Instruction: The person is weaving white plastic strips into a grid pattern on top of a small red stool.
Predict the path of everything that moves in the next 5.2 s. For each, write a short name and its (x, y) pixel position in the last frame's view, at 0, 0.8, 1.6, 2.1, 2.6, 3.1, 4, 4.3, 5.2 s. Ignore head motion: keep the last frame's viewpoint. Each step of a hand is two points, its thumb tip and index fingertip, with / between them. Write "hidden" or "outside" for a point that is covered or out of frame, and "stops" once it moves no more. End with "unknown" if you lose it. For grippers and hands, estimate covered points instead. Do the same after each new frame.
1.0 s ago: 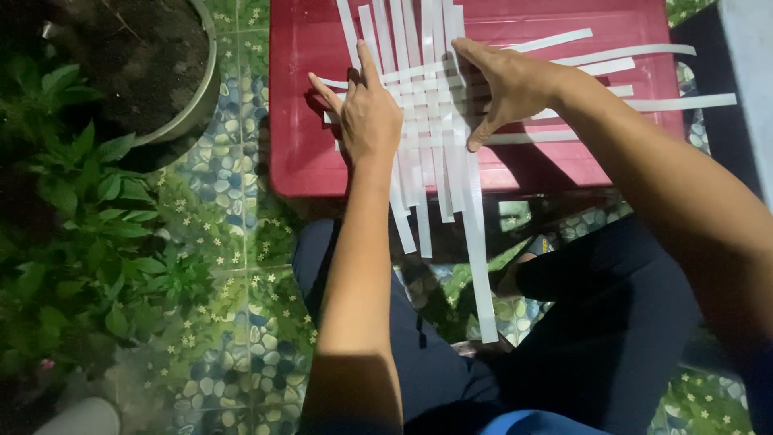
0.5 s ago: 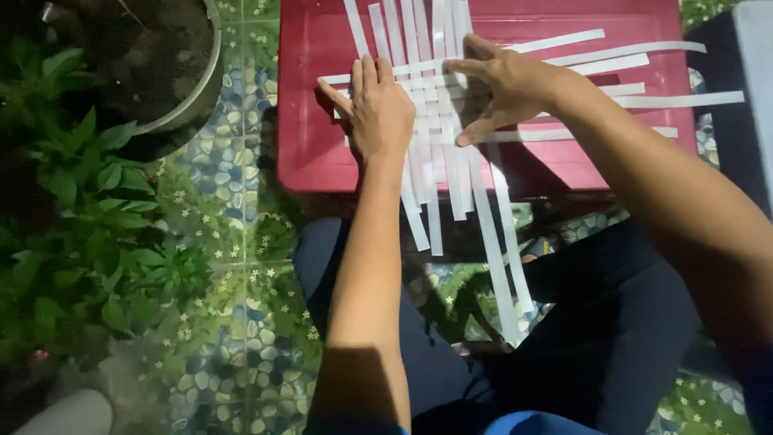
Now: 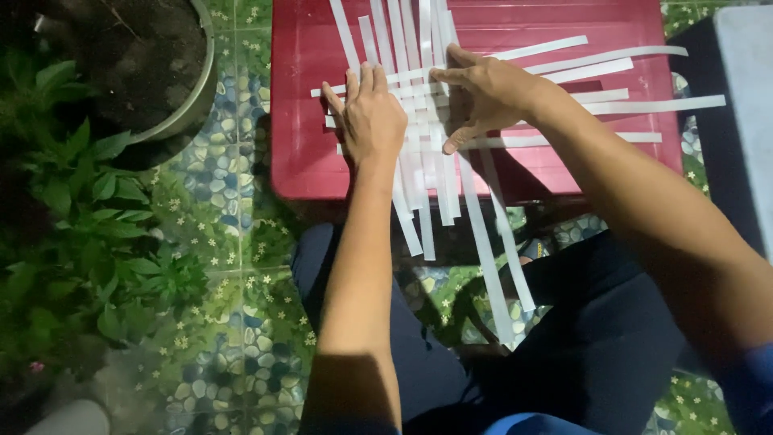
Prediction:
right hand: (453, 155)/(433, 70) (463, 146)/(446, 55) (475, 155)/(446, 61) (474, 146)/(446, 62) (473, 153)/(453, 58) (494, 146)/(458, 57) (491, 156)/(465, 70) (492, 151)/(464, 78) (492, 137)/(471, 86)

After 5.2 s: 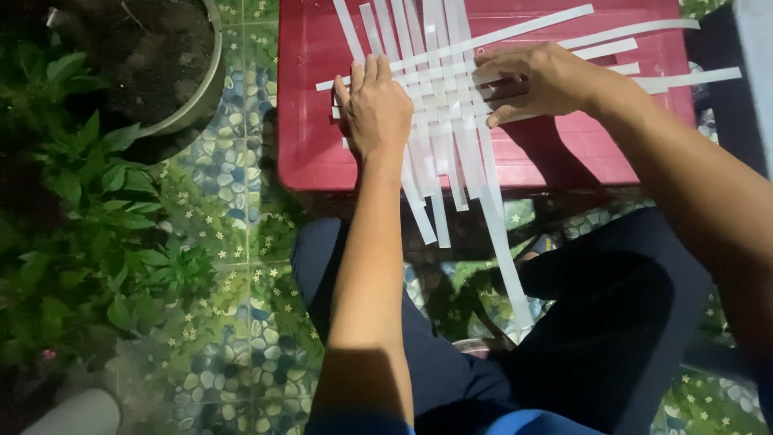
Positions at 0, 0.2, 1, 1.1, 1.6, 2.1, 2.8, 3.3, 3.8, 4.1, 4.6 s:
left hand: (389, 81)/(381, 56) (384, 81)/(383, 60) (380, 86)/(396, 62) (378, 86)/(396, 64) (379, 83)/(396, 62) (378, 86)/(397, 66) (377, 85)/(396, 65) (394, 82)/(399, 47) (431, 69)/(425, 36) (507, 61)/outside (496, 114)/(473, 49)
right hand: (499, 126)/(478, 74) (495, 127)/(483, 83) (492, 123)/(474, 37) (492, 124)/(474, 39) (493, 123)/(478, 44) (494, 124)/(478, 52) (495, 129)/(471, 37) (492, 127)/(473, 46) (497, 135)/(476, 40) (502, 144)/(478, 34) (503, 138)/(484, 38)

